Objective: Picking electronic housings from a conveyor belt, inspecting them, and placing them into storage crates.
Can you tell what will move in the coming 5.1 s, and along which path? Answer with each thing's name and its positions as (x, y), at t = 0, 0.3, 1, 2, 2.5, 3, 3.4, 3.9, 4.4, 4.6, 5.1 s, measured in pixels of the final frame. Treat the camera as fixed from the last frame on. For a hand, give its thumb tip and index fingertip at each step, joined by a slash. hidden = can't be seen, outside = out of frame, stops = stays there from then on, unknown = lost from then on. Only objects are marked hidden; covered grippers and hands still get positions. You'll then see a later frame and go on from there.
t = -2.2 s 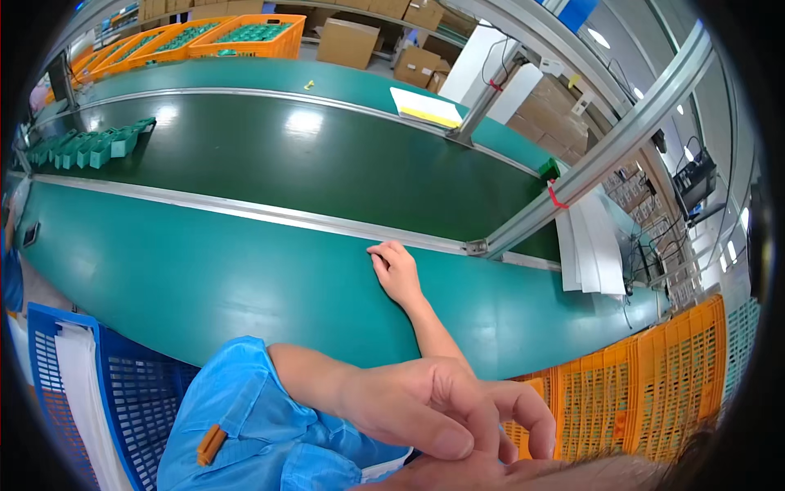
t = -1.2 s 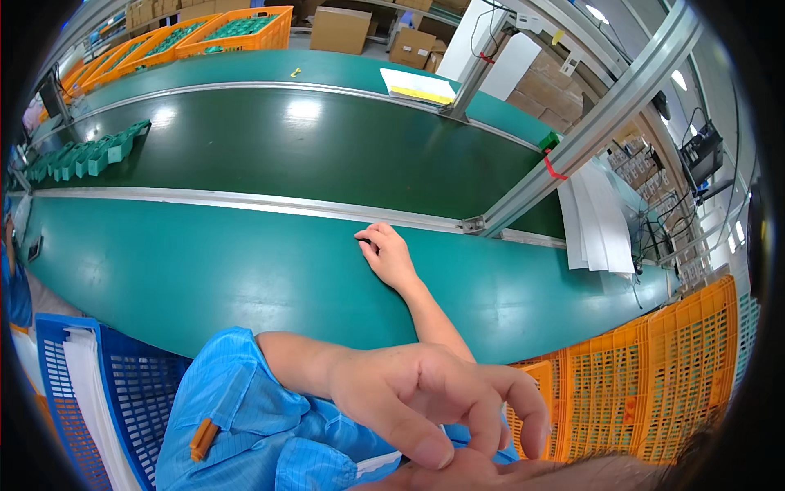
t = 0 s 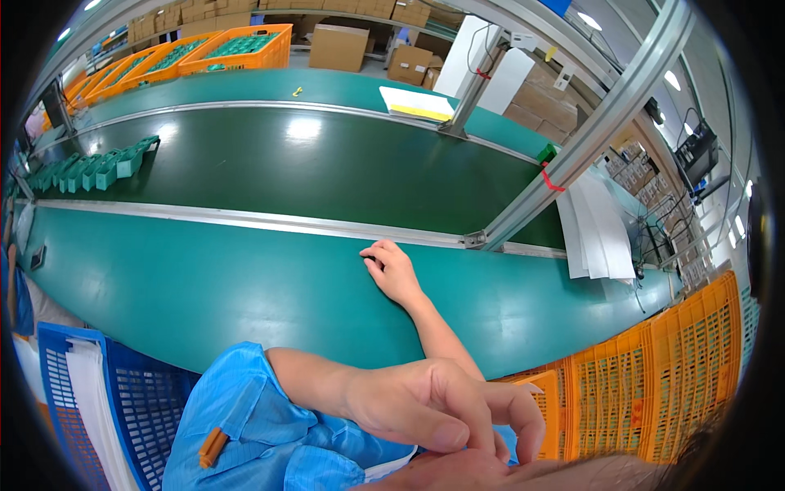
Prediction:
left hand: (461, 451)/(477, 480) (429, 468)/(440, 455) (432, 445)/(438, 430) (483, 426)/(526, 435) (378, 218)/(377, 217) (394, 240)/(401, 233) (399, 257)/(408, 227) (400, 258)/(407, 228) (398, 255)/(408, 232) (395, 255)/(405, 232) (426, 287)/(426, 250)

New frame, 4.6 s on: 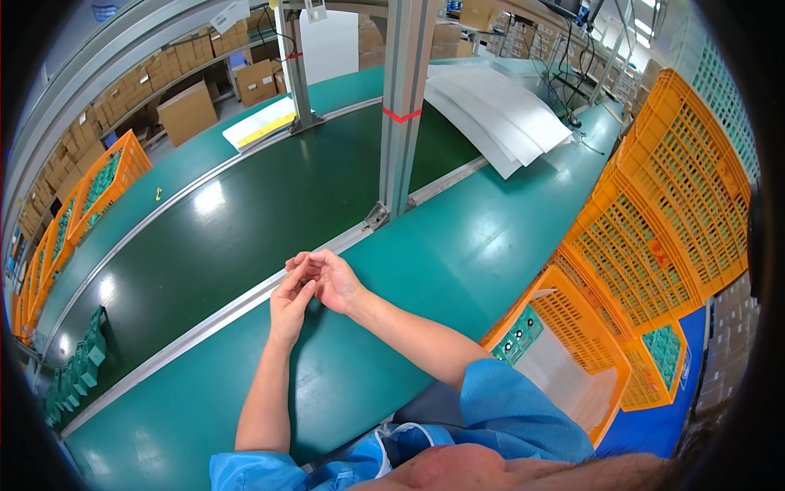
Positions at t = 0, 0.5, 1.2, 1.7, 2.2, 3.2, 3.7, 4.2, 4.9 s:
left hand: (312, 286)/(307, 259) (356, 299)/(335, 263) (364, 305)/(329, 267) (337, 276)/(309, 254) (326, 270)/(322, 246) (350, 280)/(339, 260) stops
right hand: (313, 254)/(298, 260) (324, 244)/(311, 250) (317, 247)/(307, 257) (314, 260)/(311, 242) (325, 245)/(307, 235) (327, 244)/(311, 262) (327, 246)/(309, 259) (325, 247)/(306, 257) (330, 245)/(311, 262)

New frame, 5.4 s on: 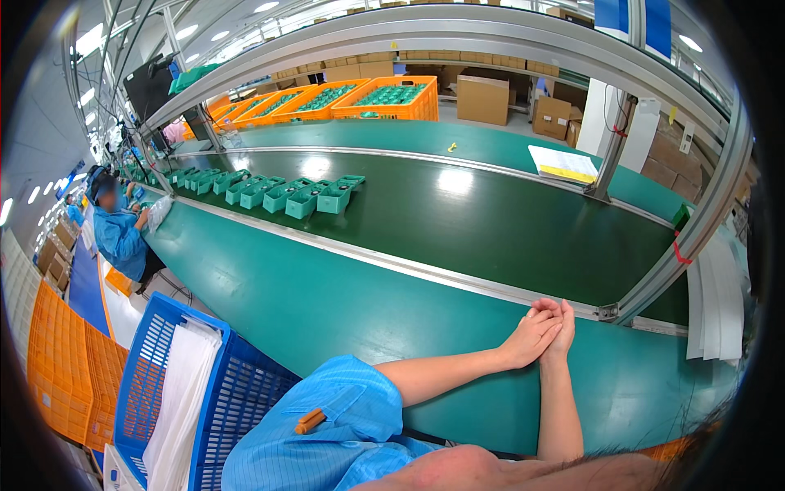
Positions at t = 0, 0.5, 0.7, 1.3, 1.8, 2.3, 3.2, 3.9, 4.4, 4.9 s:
green plastic housing with speaker: (340, 194) (340, 194) (340, 194) (340, 194) (340, 194) (340, 194) (340, 194) (363, 193) (453, 234) (502, 337)
right hand: (567, 303)/(544, 305) (567, 303)/(544, 305) (566, 303)/(543, 304) (566, 304)/(543, 305) (565, 303)/(544, 304) (568, 302)/(550, 302) (567, 297)/(547, 301) (546, 297)/(535, 291) (536, 300)/(525, 299) (506, 365)/(499, 350)

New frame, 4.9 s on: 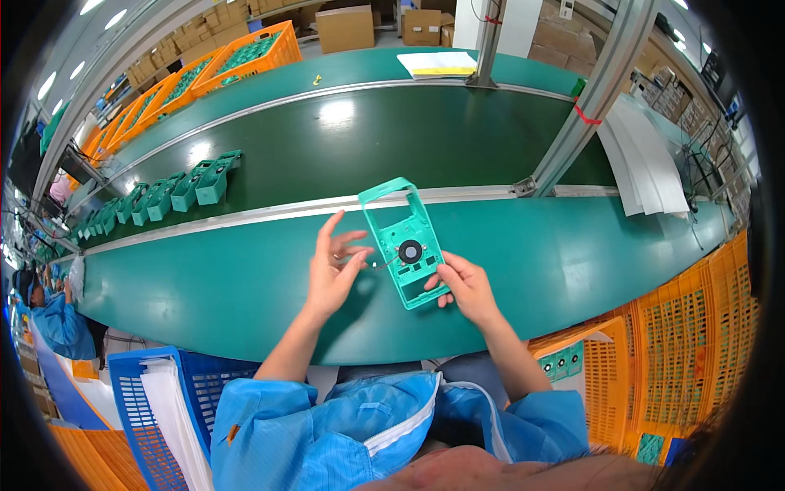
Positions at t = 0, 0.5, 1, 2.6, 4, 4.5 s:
green plastic housing with speaker: (405, 243) (396, 254) (394, 254) (577, 252) (573, 244) (573, 244)
green plastic housing with speaker: (217, 177) (217, 177) (217, 177) (217, 177) (421, 257) (413, 259)
left hand: (365, 254)/(341, 213) (378, 273)/(374, 238) (376, 273)/(381, 245) (272, 181)/(267, 182) (394, 276)/(370, 227) (393, 277)/(372, 231)
right hand: (436, 269)/(423, 256) (424, 293)/(425, 268) (418, 302)/(425, 276) (595, 269)/(596, 265) (446, 298)/(441, 277) (437, 305)/(439, 283)

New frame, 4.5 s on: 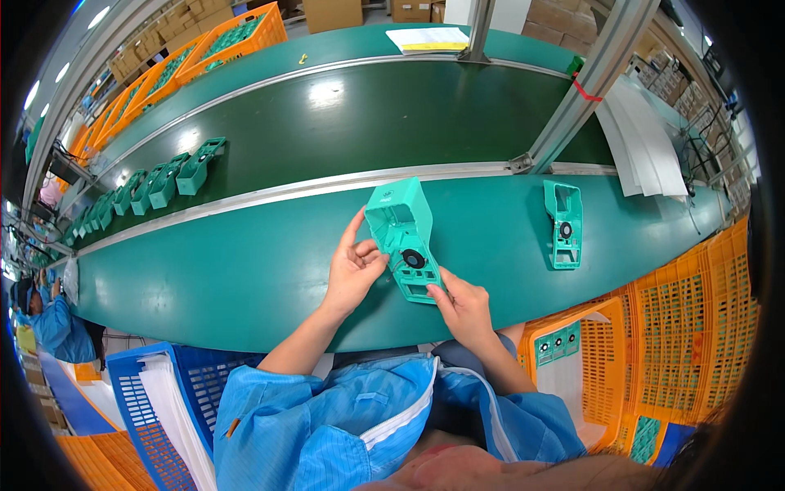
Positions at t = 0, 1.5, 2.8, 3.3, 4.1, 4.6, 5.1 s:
green plastic housing with speaker: (406, 241) (542, 228) (546, 220) stops
green plastic housing with speaker: (198, 167) (198, 167) (415, 237) (430, 244) (508, 228) stops
green plastic housing with speaker: (167, 182) (167, 182) (167, 182) (167, 182) (167, 182) (189, 167) (412, 261)
left hand: (386, 259)/(362, 212) (283, 185)/(282, 171) (370, 241)/(375, 216) (381, 261)/(369, 231) (270, 171)/(267, 163) (204, 188)/(199, 183) (343, 268)/(345, 262)
right hand: (432, 288)/(433, 265) (563, 242)/(566, 251) (443, 285)/(437, 266) (445, 289)/(449, 271) (540, 248)/(543, 255) (526, 259)/(529, 258) (464, 256)/(459, 243)

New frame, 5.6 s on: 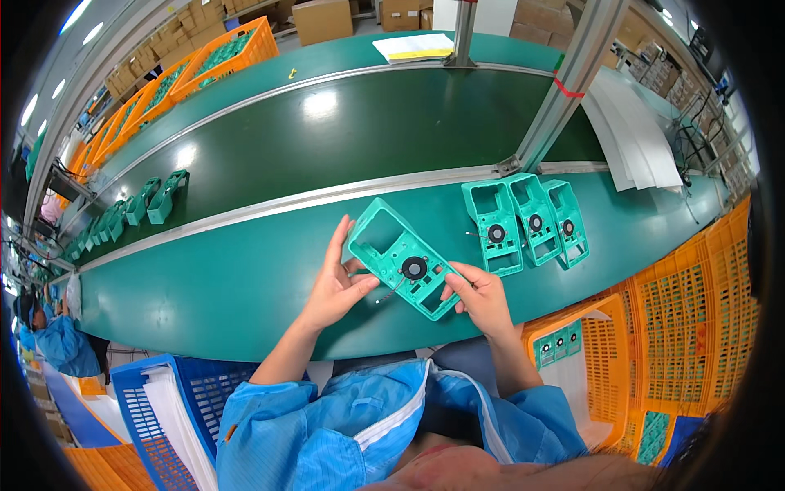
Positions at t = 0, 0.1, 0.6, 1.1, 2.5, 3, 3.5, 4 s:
green plastic housing with speaker: (405, 259) (404, 259) (397, 257) (427, 243) (457, 233) stops
green plastic housing with speaker: (166, 198) (166, 198) (166, 198) (166, 198) (200, 167) (342, 253) (369, 264) (388, 264)
left hand: (375, 282)/(342, 217) (374, 277)/(339, 217) (369, 273)/(338, 216) (395, 227)/(392, 195) (190, 197)/(185, 193) (307, 238)/(310, 228) (330, 251)/(334, 239) (353, 255)/(355, 235)
right hand: (447, 277)/(438, 267) (446, 280)/(438, 268) (436, 288)/(431, 274) (448, 277)/(455, 263) (474, 274)/(470, 266) (403, 306)/(402, 273) (409, 313)/(409, 288) (428, 296)/(430, 283)

